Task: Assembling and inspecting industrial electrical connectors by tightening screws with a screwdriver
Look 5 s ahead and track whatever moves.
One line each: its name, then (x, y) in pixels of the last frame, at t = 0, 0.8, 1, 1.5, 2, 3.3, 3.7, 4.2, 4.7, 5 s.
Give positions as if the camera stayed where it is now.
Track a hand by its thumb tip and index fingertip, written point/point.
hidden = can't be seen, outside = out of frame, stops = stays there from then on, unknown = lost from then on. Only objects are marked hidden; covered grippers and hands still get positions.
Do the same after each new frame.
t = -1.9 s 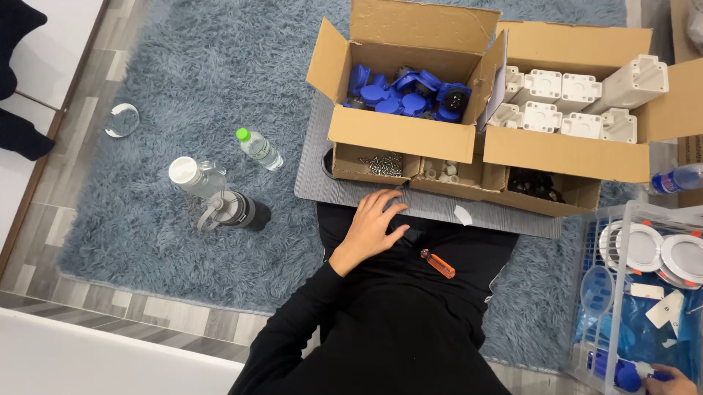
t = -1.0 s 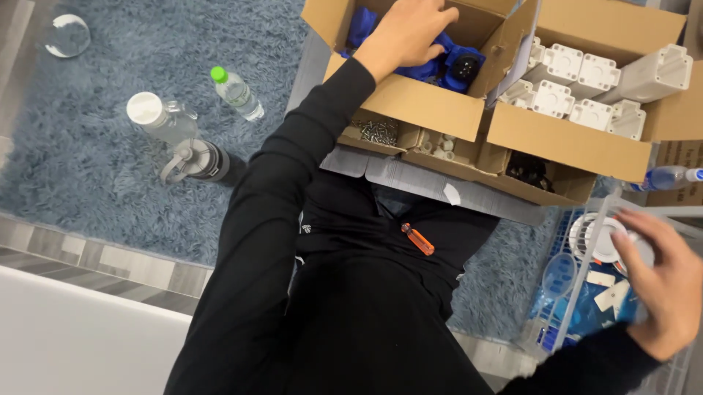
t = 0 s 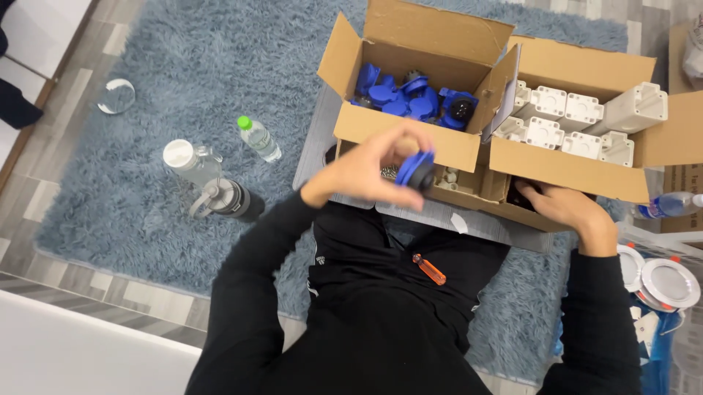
blue socket with flip lid: (415, 172) (410, 219) (411, 215) (415, 213) (420, 206) (425, 207) (425, 208) stops
black rubber gasket: hidden (531, 207) (517, 218) (453, 220) (436, 224) (425, 210) stops
left hand: (418, 211)/(425, 155) (419, 240)/(420, 211) (420, 236)/(418, 206) (423, 231)/(421, 202) (424, 237)/(423, 208) (415, 216)/(420, 215) (414, 211)/(419, 211) (414, 215)/(417, 212) (412, 218)/(414, 215) (412, 221)/(414, 220)
right hand: (519, 183)/(518, 169) (548, 211)/(544, 205) (531, 221)/(531, 215) (466, 226)/(470, 219) (446, 235)/(451, 227) (433, 220)/(434, 218) (434, 215)/(433, 215) (431, 213)/(428, 213) (431, 219)/(428, 218) (431, 224)/(427, 222)

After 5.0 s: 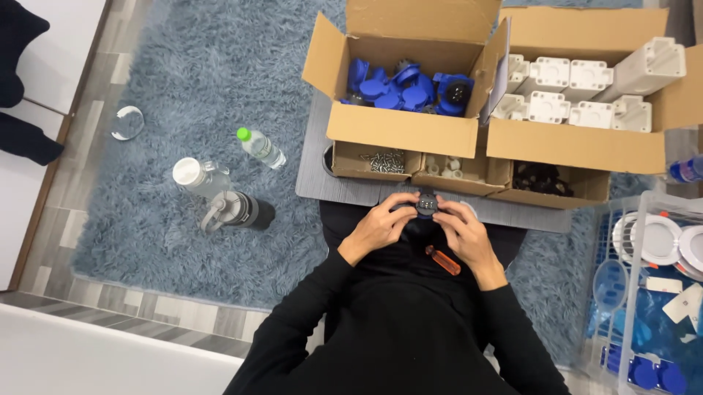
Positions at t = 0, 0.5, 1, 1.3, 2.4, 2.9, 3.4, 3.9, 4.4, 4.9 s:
blue socket with flip lid: (426, 204) (426, 204) (431, 215) (433, 224) (426, 229) (409, 221) (390, 211) (403, 218) (417, 243) (420, 235)
black rubber gasket: (426, 205) (426, 205) (431, 218) (433, 228) (427, 232) (409, 222) (392, 214) hidden hidden hidden
white connector housing: (650, 67) (650, 67) (650, 67) (650, 67) hidden (639, 89) (543, 158) (432, 236) (429, 241) (426, 232)
left hand: (416, 215)/(418, 213) (425, 218)/(410, 213) (428, 228)/(418, 220) (431, 234)/(429, 217) (414, 220)/(413, 224) (393, 213)/(394, 216) (400, 232)/(381, 203) (412, 248)/(399, 205) (420, 268)/(420, 230) (429, 259)/(426, 227)
right hand: (437, 215)/(432, 214) (435, 219)/(432, 216) (444, 211)/(444, 207) (446, 218)/(448, 215) (463, 209)/(465, 209) (629, 102)/(664, 101) unknown

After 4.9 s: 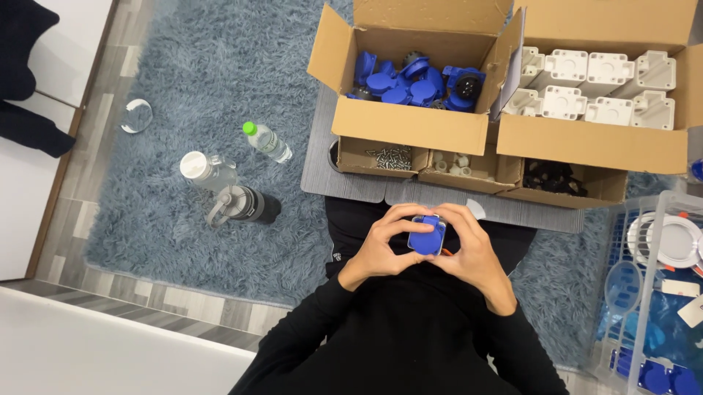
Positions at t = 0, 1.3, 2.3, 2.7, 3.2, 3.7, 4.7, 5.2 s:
blue socket with flip lid: (426, 236) (399, 212) (404, 227) (404, 228) (401, 231) (399, 226) (411, 236) (418, 252)
white connector housing: (433, 235) (412, 201) (420, 219) (418, 221) (416, 220) (414, 216) (416, 223) (418, 236)
small white threaded plug: hidden hidden hidden hidden (464, 175) (433, 224) (433, 233) (435, 239)
left hand: (435, 261)/(433, 229) (415, 220)/(407, 187) (421, 240)/(418, 200) (422, 238)/(418, 204) (416, 227)/(416, 199) (416, 230)/(402, 204) (429, 244)/(412, 216) (436, 263)/(415, 228)
right hand: (420, 254)/(432, 213) (443, 156)/(465, 178) (438, 148)/(454, 151) (443, 155)/(447, 152) (466, 184)/(460, 173) (436, 233)/(433, 224) (436, 235)/(434, 226) (438, 234)/(432, 233)

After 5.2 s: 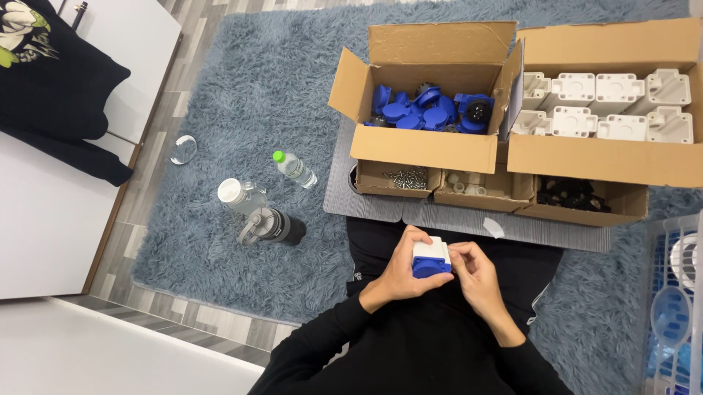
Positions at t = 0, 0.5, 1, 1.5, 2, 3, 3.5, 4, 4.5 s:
blue socket with flip lid: (431, 268) (426, 260) (441, 285) (443, 274) (430, 229) (441, 214) stops
white connector housing: (431, 251) (437, 254) (444, 267) (445, 259) (444, 235) (436, 222) stops
orange-handled screwdriver: hidden hidden hidden hidden hidden (548, 262) (455, 184) (472, 182) (521, 212)
left hand: (449, 279)/(428, 244) (443, 270)/(434, 244) (458, 296)/(446, 258) (458, 283)/(447, 249) (449, 253)/(434, 215) (447, 235)/(430, 203) (446, 231)/(429, 199) (439, 230)/(419, 195) (403, 199)/(396, 184)
right hand: (453, 252)/(448, 251) (448, 275)/(451, 265) (459, 247)/(449, 277) (465, 251)/(455, 273) (443, 278)/(448, 266) (574, 268)/(601, 251) (455, 192)/(458, 180) (472, 189)/(489, 176) (550, 217)/(572, 207)

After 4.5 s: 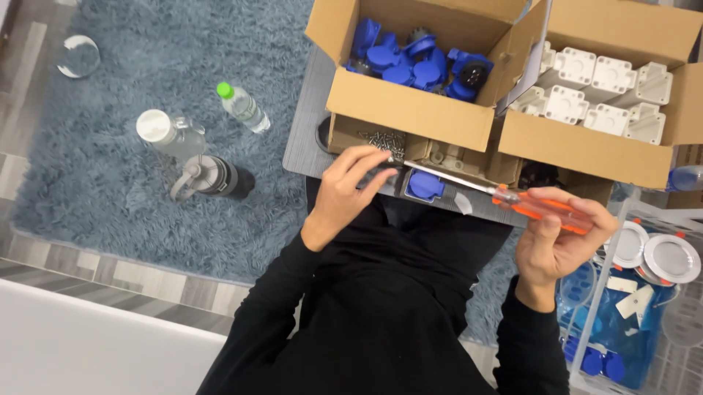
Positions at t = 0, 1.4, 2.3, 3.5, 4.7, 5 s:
orange-handled screwdriver: (518, 202) (511, 206) (561, 158) (501, 147) (493, 144) (492, 142)
left hand: (394, 172)/(389, 154) (379, 173)/(383, 167) (457, 214)/(450, 186) (440, 197)/(430, 189) stops
right hand: (555, 215)/(578, 206) (542, 220)/(565, 207) (572, 150)/(649, 113) (505, 156)/(533, 105) (468, 154)/(492, 108) (451, 133)/(482, 96)

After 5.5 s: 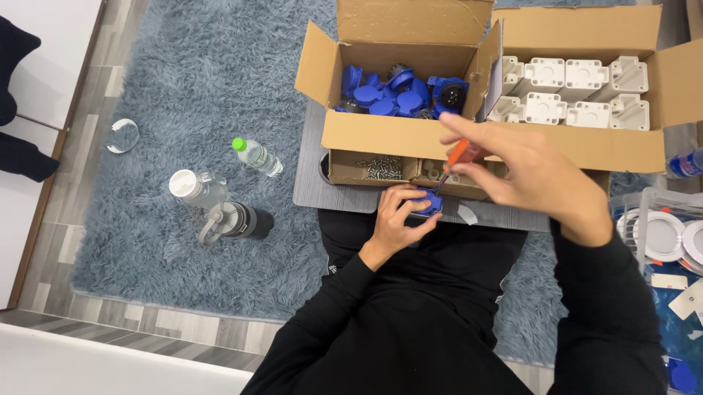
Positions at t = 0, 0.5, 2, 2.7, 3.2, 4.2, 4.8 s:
orange-handled screwdriver: (459, 157) (462, 159) (462, 160) (463, 172) (464, 164) (465, 170) (465, 164)
right hand: (454, 168)/(439, 117) (431, 156)/(442, 120) (443, 171)/(446, 130) (472, 183)/(440, 144) (432, 160)/(449, 130) (441, 169)/(456, 137) (441, 158)/(456, 137)

